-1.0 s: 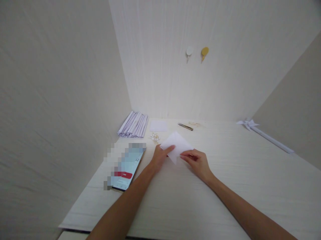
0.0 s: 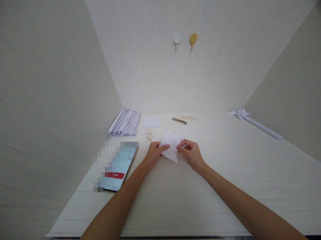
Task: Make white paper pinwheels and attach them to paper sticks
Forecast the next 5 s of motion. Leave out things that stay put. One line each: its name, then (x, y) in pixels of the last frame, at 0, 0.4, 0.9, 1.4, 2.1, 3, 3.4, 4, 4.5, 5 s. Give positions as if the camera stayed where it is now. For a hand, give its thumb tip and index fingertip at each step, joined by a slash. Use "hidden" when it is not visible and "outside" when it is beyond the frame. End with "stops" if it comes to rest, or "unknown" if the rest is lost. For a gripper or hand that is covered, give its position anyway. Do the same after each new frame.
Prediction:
white pinwheel paper: (171, 146) (171, 147) (171, 149) (171, 149) (172, 145) (175, 150) (178, 158) (178, 158) (173, 149) (169, 144)
left hand: (170, 146)/(170, 148) (171, 146)/(170, 150) (171, 147)/(171, 151) (171, 147)/(171, 152) (171, 146)/(171, 149) (172, 148)/(173, 147) (173, 157)/(173, 161) (176, 157)/(175, 160) (171, 148)/(170, 151) (169, 144)/(168, 146)
right hand: (176, 148)/(180, 149) (176, 149)/(179, 150) (177, 149)/(179, 150) (177, 149)/(179, 150) (177, 146)/(183, 138) (178, 149)/(181, 136) (179, 157)/(176, 140) (179, 157)/(176, 140) (180, 147)/(181, 134) (176, 148)/(176, 148)

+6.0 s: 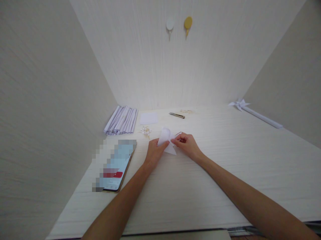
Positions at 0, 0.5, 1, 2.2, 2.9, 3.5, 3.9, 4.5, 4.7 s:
white pinwheel paper: (168, 141) (168, 141) (168, 141) (167, 139) (169, 140) (170, 147) (171, 147) (170, 146) (166, 142)
left hand: (169, 142)/(169, 144) (169, 142)/(169, 143) (169, 142)/(169, 143) (167, 139)/(167, 142) (171, 139)/(172, 140) (169, 143)/(168, 136) (171, 146)/(166, 137) (168, 145)/(162, 136) (163, 140)/(157, 135)
right hand: (171, 140)/(174, 144) (172, 140)/(175, 144) (171, 140)/(174, 144) (171, 141)/(178, 132) (172, 140)/(178, 135) (172, 148)/(175, 135) (172, 148)/(175, 136) (171, 147)/(175, 135) (174, 143)/(179, 132)

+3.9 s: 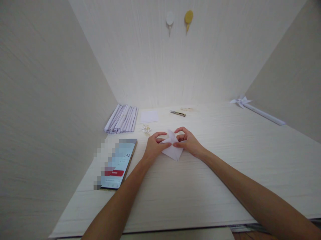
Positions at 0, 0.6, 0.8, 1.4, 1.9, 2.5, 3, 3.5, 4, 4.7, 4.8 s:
white pinwheel paper: (172, 145) (171, 144) (168, 140) stops
left hand: (172, 144)/(167, 135) (170, 143)/(164, 134) (165, 138)/(158, 133) (165, 138)/(159, 132) (169, 140)/(162, 133) (170, 139)/(163, 133) (170, 139)/(164, 133) (170, 140)/(164, 134) (170, 140)/(164, 133) (170, 139)/(163, 132) (170, 139)/(162, 132)
right hand: (173, 146)/(176, 134) (172, 145)/(176, 133) (176, 141)/(181, 130) (173, 142)/(173, 140) (172, 139)/(175, 142) stops

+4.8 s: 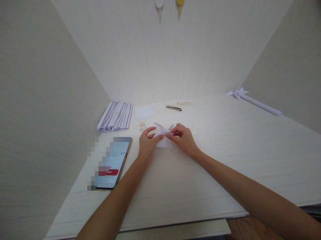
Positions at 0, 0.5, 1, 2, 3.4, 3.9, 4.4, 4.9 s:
white pinwheel paper: (162, 136) (165, 134) (166, 138) (167, 141) (165, 139) (159, 134) (160, 133) (162, 132)
left hand: (164, 135)/(156, 128) (164, 134)/(156, 127) (166, 138)/(155, 126) (167, 140)/(157, 127) (164, 138)/(155, 128) (158, 133)/(149, 128) (160, 133)/(151, 127) (163, 134)/(153, 127)
right hand: (167, 135)/(170, 136) (167, 135)/(174, 126) (168, 137)/(174, 127) (169, 140)/(172, 127) (168, 136)/(172, 126) (166, 142)/(166, 140) (167, 132)/(167, 134) (167, 131)/(168, 136)

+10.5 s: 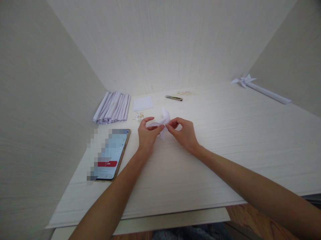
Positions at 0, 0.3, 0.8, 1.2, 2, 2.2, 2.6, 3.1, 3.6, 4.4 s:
right hand: (167, 126)/(168, 128) (168, 126)/(168, 128) (167, 126)/(167, 128) (167, 125)/(167, 127) (167, 126)/(166, 128) (167, 126)/(166, 128) (167, 125)/(167, 127) (167, 125)/(169, 121) (167, 128)/(171, 116) (167, 127)/(174, 116)

